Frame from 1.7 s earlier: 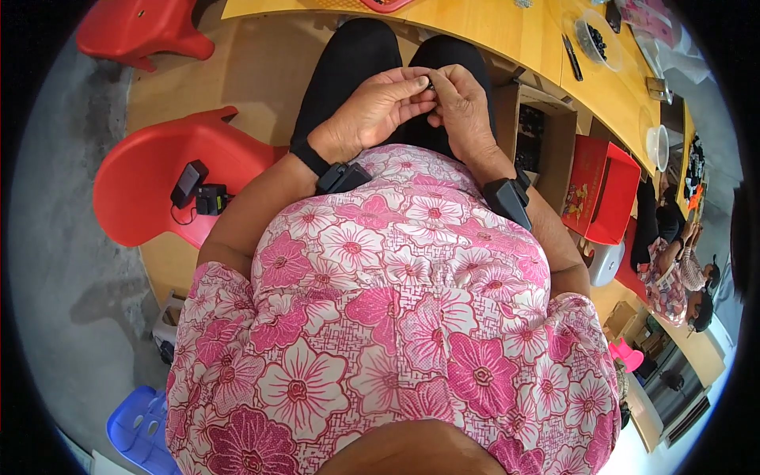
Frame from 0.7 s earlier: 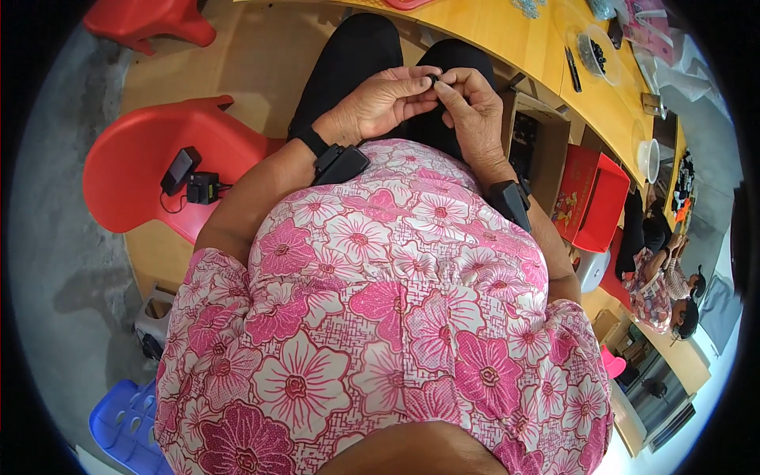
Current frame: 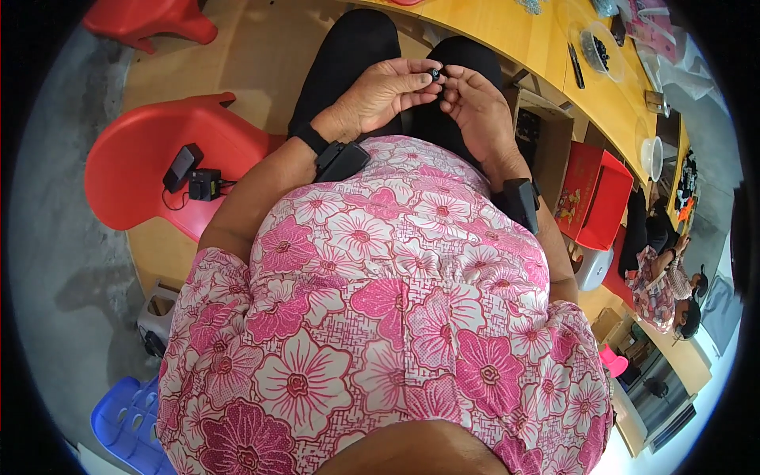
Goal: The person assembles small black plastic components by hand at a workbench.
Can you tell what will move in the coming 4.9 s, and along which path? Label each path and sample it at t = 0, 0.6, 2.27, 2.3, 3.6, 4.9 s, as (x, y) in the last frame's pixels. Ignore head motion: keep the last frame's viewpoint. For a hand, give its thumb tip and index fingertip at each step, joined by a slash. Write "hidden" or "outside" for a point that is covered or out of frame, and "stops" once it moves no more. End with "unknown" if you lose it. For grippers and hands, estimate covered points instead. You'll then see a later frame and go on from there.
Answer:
small black plastic plunger: hidden hidden (434, 89) (434, 88) (453, 83) (448, 79)
right hand: (457, 81)/(449, 71) (474, 82)/(451, 79) (454, 80)/(442, 69) (454, 80)/(443, 69) (465, 84)/(458, 72) (458, 82)/(463, 70)

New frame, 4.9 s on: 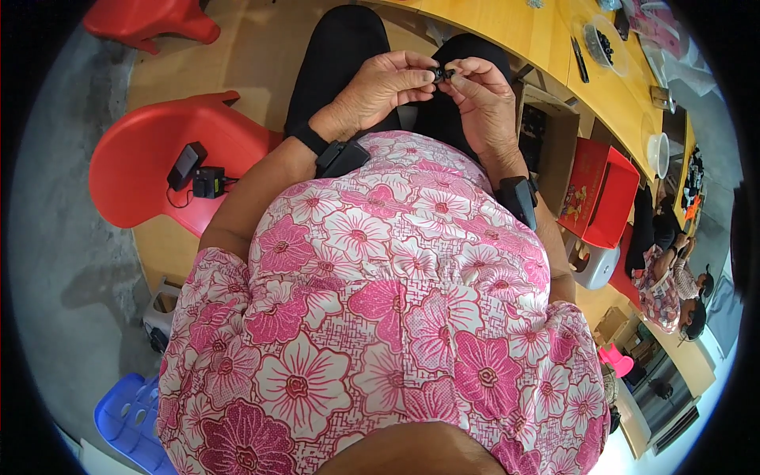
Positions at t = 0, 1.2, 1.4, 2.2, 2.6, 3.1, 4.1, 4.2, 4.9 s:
small black plastic plunger: (449, 74) (443, 69) (442, 69) stops
left hand: (425, 74)/(433, 68) (424, 72)/(432, 67) (423, 71)/(431, 67) (421, 69)/(429, 65) (421, 68)/(429, 64) (419, 68)/(426, 63) (416, 63)/(421, 54) (416, 64)/(422, 56) (424, 75)/(427, 61)
right hand: (459, 77)/(463, 65) (450, 75)/(454, 67) (450, 73)/(452, 64) (447, 73)/(445, 60) (447, 72)/(446, 57) (445, 71)/(443, 55) (441, 66)/(443, 47) (443, 65)/(445, 46) (444, 69)/(426, 58)

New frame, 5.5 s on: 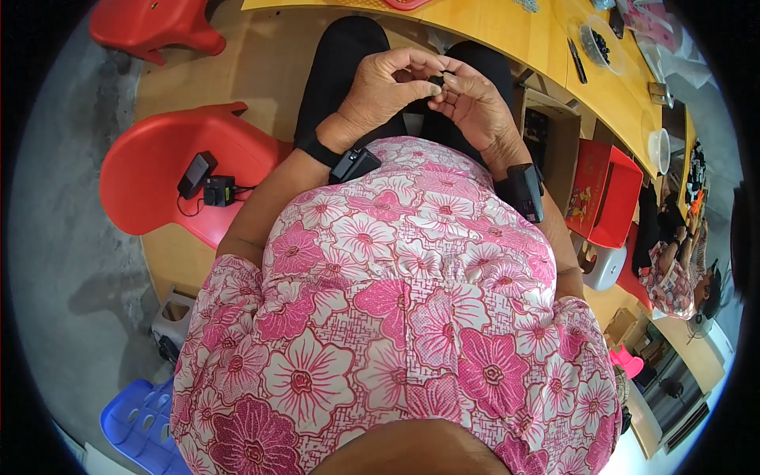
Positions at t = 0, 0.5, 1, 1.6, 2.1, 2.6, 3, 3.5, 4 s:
black plastic ring housing: (436, 82) (437, 82) (436, 83) (435, 83) (438, 84) hidden hidden hidden (461, 65)
left hand: (435, 88)/(440, 68) (433, 82)/(441, 60) (435, 87)/(442, 57) (432, 87)/(441, 61) (433, 86)/(441, 59) (436, 87)/(444, 75) (443, 89)/(451, 76) (438, 80)/(449, 77) (414, 54)/(421, 47)
right hand: (449, 75)/(435, 62) (454, 76)/(436, 86) (451, 74)/(439, 91) (447, 78)/(436, 89) (453, 78)/(439, 89) (444, 80)/(426, 83) (445, 79)/(427, 79) (437, 84)/(431, 79) (476, 58)/(454, 72)

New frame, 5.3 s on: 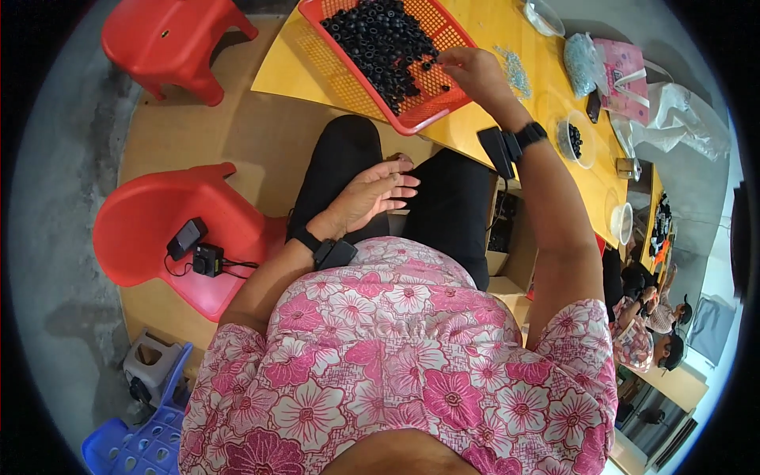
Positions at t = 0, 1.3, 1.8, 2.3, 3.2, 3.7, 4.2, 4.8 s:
black plastic ring housing: hidden (439, 184) (424, 185) (407, 177) stops
tiny metal spring: hidden hidden hidden hidden hidden (486, 112) (460, 136) (419, 176)
left hand: (396, 176)/(410, 168) (428, 176)/(433, 185) (414, 178)/(423, 186) (400, 173)/(409, 177) (398, 171)/(406, 176) (399, 170)/(407, 176) (398, 170)/(407, 176) (402, 178)/(408, 175)
right hand: (449, 67)/(446, 56) (436, 196)/(437, 180) (428, 190)/(434, 178) (503, 116)/(506, 109) (495, 120)/(499, 112) (487, 119)/(491, 111) (483, 120)/(489, 118) (429, 171)/(426, 166)

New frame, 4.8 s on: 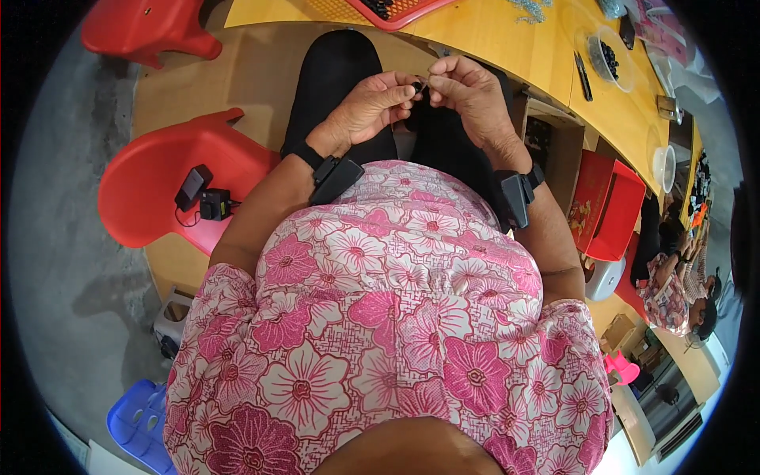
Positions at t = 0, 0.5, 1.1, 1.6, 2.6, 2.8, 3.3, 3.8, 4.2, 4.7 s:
black plastic ring housing: (417, 87) (421, 89) (422, 87) (421, 84) (435, 100) (440, 102) (436, 99) (430, 100) stops
small black plastic plunger: outside outside outside (450, 17) (458, 91) (454, 97) (448, 95) (443, 91) stops
left hand: (406, 88)/(414, 85) (417, 92)/(421, 86) (418, 93)/(421, 86) (417, 89)/(419, 83) (428, 104)/(433, 98) (433, 107)/(437, 95) (424, 104)/(430, 96) (415, 100)/(420, 90) stops
right hand: (436, 77)/(432, 71) (430, 79)/(432, 74) outside outside (468, 100)/(464, 80) (462, 107)/(457, 92) (458, 100)/(449, 86) (455, 97)/(447, 85) (450, 97)/(443, 82) (451, 93)/(440, 81)

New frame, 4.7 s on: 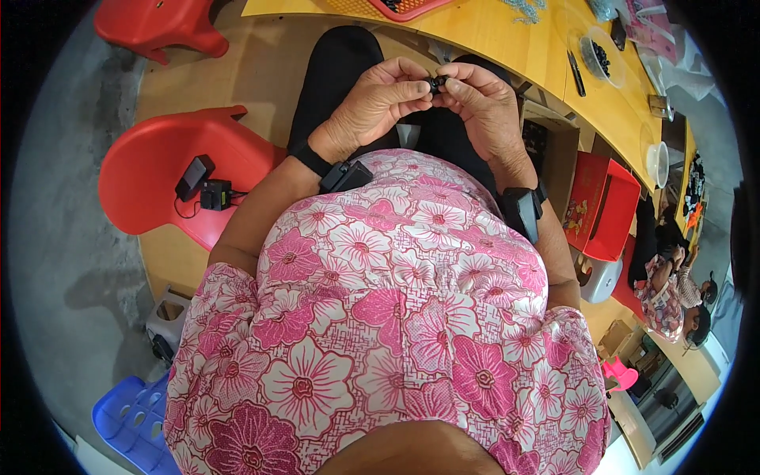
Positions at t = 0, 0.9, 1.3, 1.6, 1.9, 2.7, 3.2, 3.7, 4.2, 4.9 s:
right hand: (451, 82)/(441, 71) (447, 82)/(439, 72) (443, 83)/(443, 74) (442, 85)/(441, 79) (442, 89)/(436, 80) (444, 87)/(442, 78) (443, 87)/(440, 81) (441, 84)/(438, 74) (443, 80)/(436, 70) (447, 73)/(429, 84)

